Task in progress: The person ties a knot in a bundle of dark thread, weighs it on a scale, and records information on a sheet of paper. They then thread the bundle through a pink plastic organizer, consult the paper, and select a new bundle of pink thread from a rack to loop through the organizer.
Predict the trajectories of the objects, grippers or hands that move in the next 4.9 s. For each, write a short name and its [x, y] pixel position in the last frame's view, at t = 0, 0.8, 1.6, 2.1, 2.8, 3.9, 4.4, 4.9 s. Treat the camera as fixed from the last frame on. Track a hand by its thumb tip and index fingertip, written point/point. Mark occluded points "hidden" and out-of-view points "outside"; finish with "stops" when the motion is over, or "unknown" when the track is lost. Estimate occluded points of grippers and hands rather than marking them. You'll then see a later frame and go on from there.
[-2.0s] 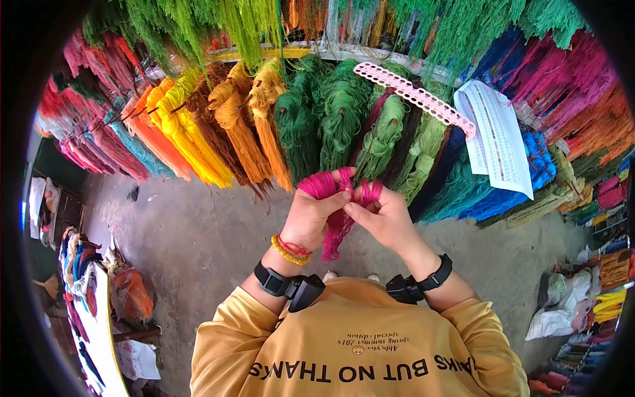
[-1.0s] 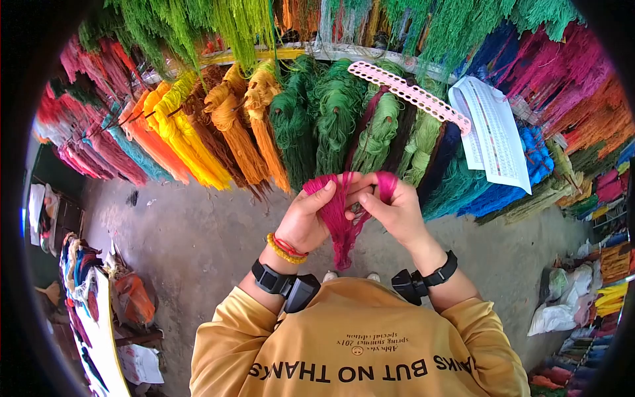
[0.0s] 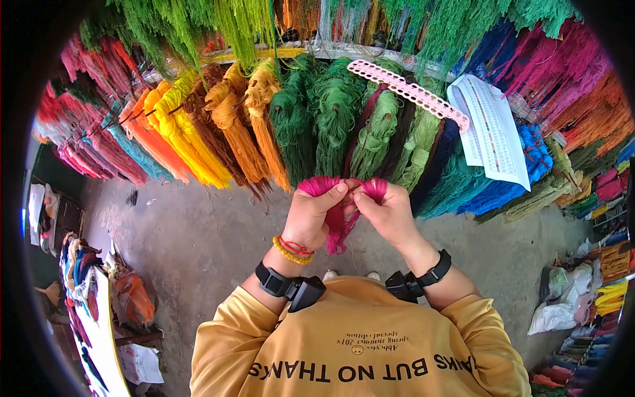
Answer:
thick magenta thread bundle: [323, 188] [326, 191] [326, 208] [253, 216] [330, 161] [343, 110] [317, 95] [344, 111]
thin magenta thread bundle: hidden [385, 180] [419, 203] [467, 231] [440, 167] [397, 172] [451, 132] [391, 159]
pink plastic thread organizer: [411, 92] [411, 92] [411, 92] [411, 92] [411, 92] [377, 93] [357, 95] [386, 106]
left hand: [345, 184]/[354, 182] [314, 179]/[327, 183] [284, 166]/[295, 173] [161, 181]/[161, 188] [334, 116]/[344, 116] [375, 99]/[374, 99] [350, 90]/[348, 86] [380, 111]/[379, 102]
right hand: [357, 196]/[352, 198] [390, 201]/[391, 200] [467, 179]/[466, 185] [565, 235]/[561, 234] [455, 153]/[460, 149] [390, 122]/[414, 99] [552, 145]/[546, 147] [393, 107]/[394, 102]

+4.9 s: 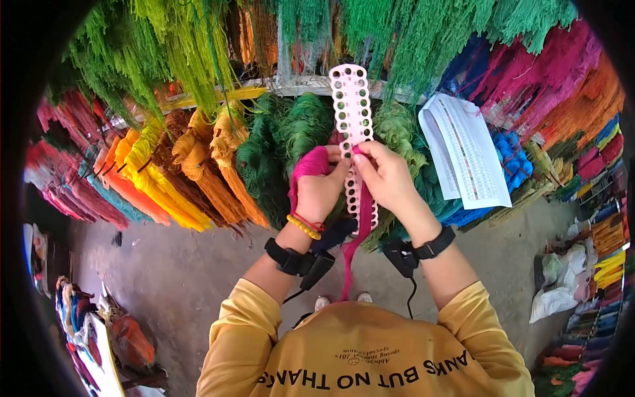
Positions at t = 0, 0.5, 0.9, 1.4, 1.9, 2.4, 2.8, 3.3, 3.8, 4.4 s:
thick magenta thread bundle: [311, 165] [321, 165] [323, 165] [318, 169] [314, 173] [288, 180] [302, 186] [327, 184] [318, 204] [262, 259]
thin magenta thread bundle: [363, 213] [356, 220] [350, 224] [357, 168] [358, 169] [339, 168] [343, 172] [361, 167] [363, 192] [318, 200]
pink plastic thread organizer: [355, 147] [363, 162] [363, 168] [358, 168] [356, 163] [369, 153] [368, 153] [363, 151] [376, 154] [377, 176]
left hand: [348, 161]/[346, 151] [351, 160]/[355, 151] [353, 160]/[359, 156] [348, 166]/[349, 168] [338, 170]/[341, 168] [313, 173]/[318, 170] [329, 187]/[332, 178] [345, 171]/[357, 160] [329, 187]/[348, 179] [223, 217]/[222, 231]
right hand: [361, 157]/[362, 150] [360, 162]/[366, 155] [361, 159]/[364, 156] [360, 156]/[362, 153] [363, 155]/[363, 160] [372, 151]/[371, 157] [372, 152]/[371, 159] [369, 152]/[368, 159] [388, 153]/[393, 156] [386, 164]/[387, 171]

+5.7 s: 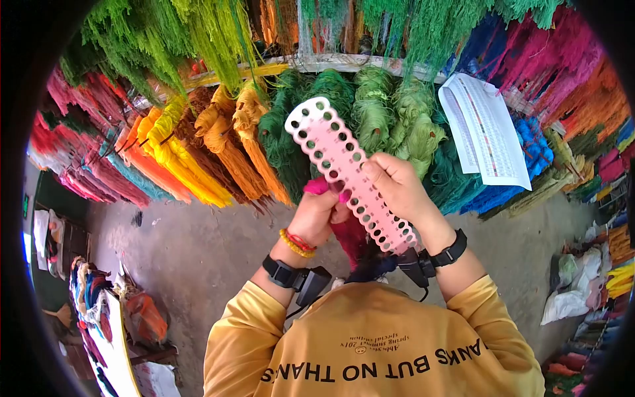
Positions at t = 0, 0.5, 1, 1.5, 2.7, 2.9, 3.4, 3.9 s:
thick magenta thread bundle: [332, 208] [283, 186] [290, 204] [295, 208] [326, 191] [341, 206] [391, 227] [395, 196]
thin magenta thread bundle: [344, 198] [334, 167] [341, 136] [357, 138] stops
pink plastic thread organizer: [350, 177] [367, 146] [368, 96] [395, 123] stops
left hand: [339, 184]/[344, 186] [304, 174]/[315, 173] [285, 172]/[303, 173] [257, 147]/[269, 147] [261, 146]/[266, 144] [321, 205]/[326, 198] [390, 244]/[389, 253] [366, 136]/[359, 160]
right hand: [366, 166]/[375, 178] [377, 119]/[382, 135] [364, 86]/[374, 77] [304, 255]/[306, 249] [329, 234]/[333, 229] [355, 243]/[364, 233] [392, 231]/[374, 210] [413, 239]/[414, 204]

